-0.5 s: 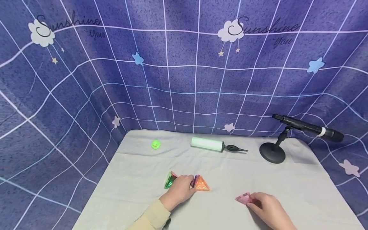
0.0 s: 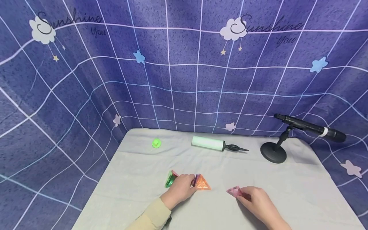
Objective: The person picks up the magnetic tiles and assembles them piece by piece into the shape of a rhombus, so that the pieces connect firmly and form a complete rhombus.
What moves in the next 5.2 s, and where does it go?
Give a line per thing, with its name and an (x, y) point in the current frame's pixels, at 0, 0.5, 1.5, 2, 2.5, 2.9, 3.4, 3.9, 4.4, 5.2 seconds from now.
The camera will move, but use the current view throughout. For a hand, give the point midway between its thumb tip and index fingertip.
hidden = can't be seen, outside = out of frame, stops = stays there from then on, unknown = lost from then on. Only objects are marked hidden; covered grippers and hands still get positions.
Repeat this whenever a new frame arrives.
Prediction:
pink triangular magnetic tile: (235, 192) (222, 186) (209, 179) (206, 179) (205, 180) stops
left hand: (191, 187) (191, 186) (191, 186) (193, 185) (193, 186) (193, 186) (193, 186) (189, 185) (173, 170) (168, 171)
right hand: (234, 197) (223, 193) (208, 185) (205, 184) (203, 183) (203, 185) (203, 184) (204, 182) (202, 173) (197, 177)

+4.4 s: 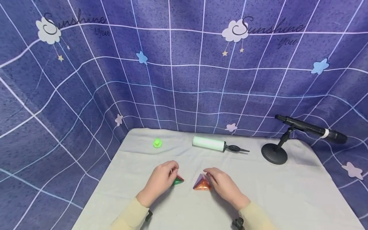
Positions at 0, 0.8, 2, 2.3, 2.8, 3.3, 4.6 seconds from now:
green and red magnetic tile pyramid: (177, 180) (174, 179) (179, 181) (183, 182) (190, 182) (193, 183) (197, 185)
left hand: (174, 170) (169, 171) (171, 175) (175, 176) (182, 179) (187, 180) (191, 183)
right hand: (202, 173) (198, 177) (206, 179) (208, 182) stops

